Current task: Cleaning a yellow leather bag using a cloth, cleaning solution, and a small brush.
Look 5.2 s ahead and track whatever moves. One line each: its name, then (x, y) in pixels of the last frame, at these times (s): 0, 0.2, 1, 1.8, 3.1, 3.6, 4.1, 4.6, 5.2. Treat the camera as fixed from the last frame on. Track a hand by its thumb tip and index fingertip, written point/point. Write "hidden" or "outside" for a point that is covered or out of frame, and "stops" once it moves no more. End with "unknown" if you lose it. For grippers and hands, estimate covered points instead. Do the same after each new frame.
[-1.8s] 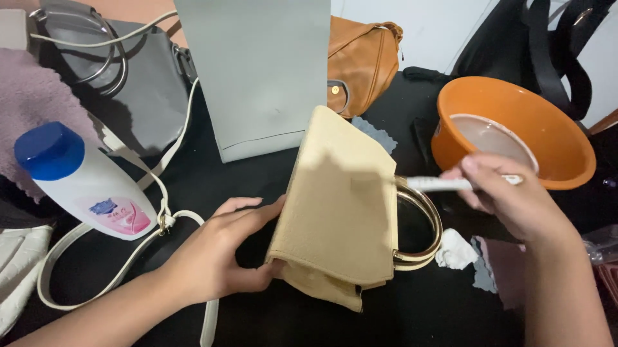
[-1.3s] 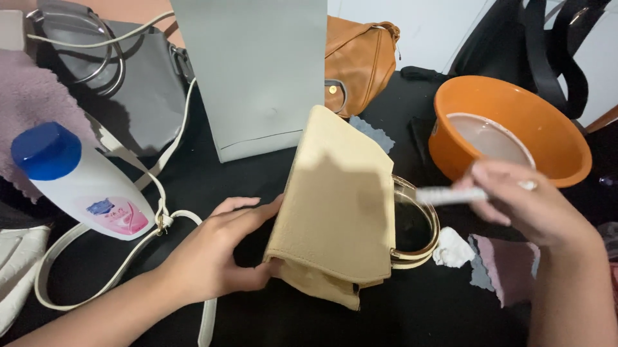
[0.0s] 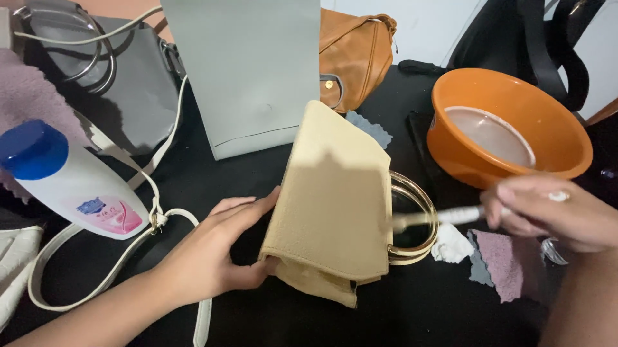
white and yellow toothbrush: (473, 213) (475, 222) (463, 175) (442, 169) (434, 174) (438, 176) (401, 172) (370, 164) (398, 174)
right hand: (496, 188)/(490, 226) (498, 193)/(494, 230) (480, 164)/(476, 202) (448, 173)/(453, 198) (434, 177)/(438, 199) (438, 167)/(441, 202) (414, 181)/(402, 195) (374, 174)/(374, 201) (397, 175)/(400, 204)

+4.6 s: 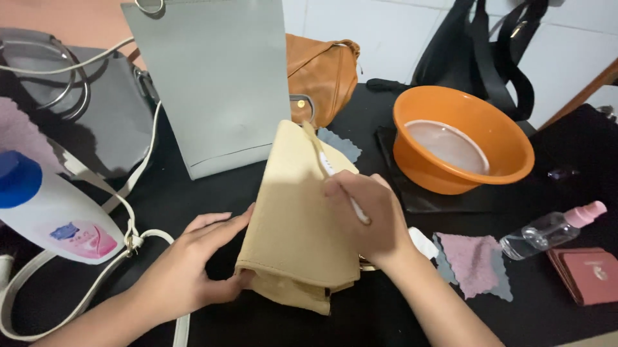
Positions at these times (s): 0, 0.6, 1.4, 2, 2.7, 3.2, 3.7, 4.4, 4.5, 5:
white and yellow toothbrush: (332, 173) (356, 182) (369, 216) (363, 219) (364, 221) (372, 216) (349, 212) (345, 207) (365, 207) (345, 202)
right hand: (335, 183)/(338, 207) (355, 182)/(361, 208) (371, 224)/(372, 244) (369, 230)/(367, 245) (377, 232)/(376, 248) (375, 226)/(371, 241) (357, 226)/(355, 238) (358, 216)/(358, 235) (366, 213)/(366, 234) (357, 214)/(352, 225)

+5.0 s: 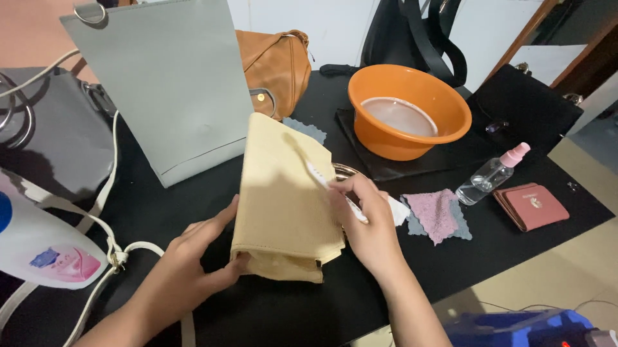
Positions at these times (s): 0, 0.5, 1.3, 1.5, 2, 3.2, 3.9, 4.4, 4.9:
white and yellow toothbrush: (323, 181) (334, 171) (326, 203) (343, 205) (341, 226) (330, 280) (349, 284) hidden hidden
right hand: (336, 189)/(333, 201) (336, 178)/(333, 191) (341, 214)/(339, 225) (345, 216)/(343, 228) (350, 239)/(348, 251) (340, 285)/(339, 306) (354, 317)/(347, 312) unknown

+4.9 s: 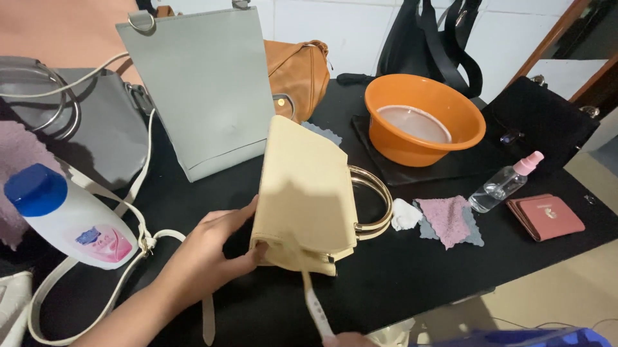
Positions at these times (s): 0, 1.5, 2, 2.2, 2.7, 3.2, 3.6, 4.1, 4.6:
white and yellow toothbrush: hidden (316, 278) (343, 261) (312, 268) (314, 254) (306, 241) (322, 222) (307, 213) (311, 201)

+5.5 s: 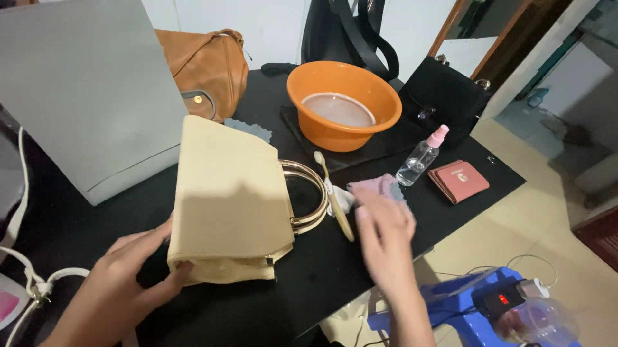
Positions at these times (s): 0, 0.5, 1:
small pink and grey cloths: (379, 191) (391, 195) (62, 334)
left hand: (187, 274)/(182, 216) (198, 267)/(184, 205) (200, 260)/(163, 189)
right hand: (360, 211)/(349, 192) (401, 201)/(401, 197) outside

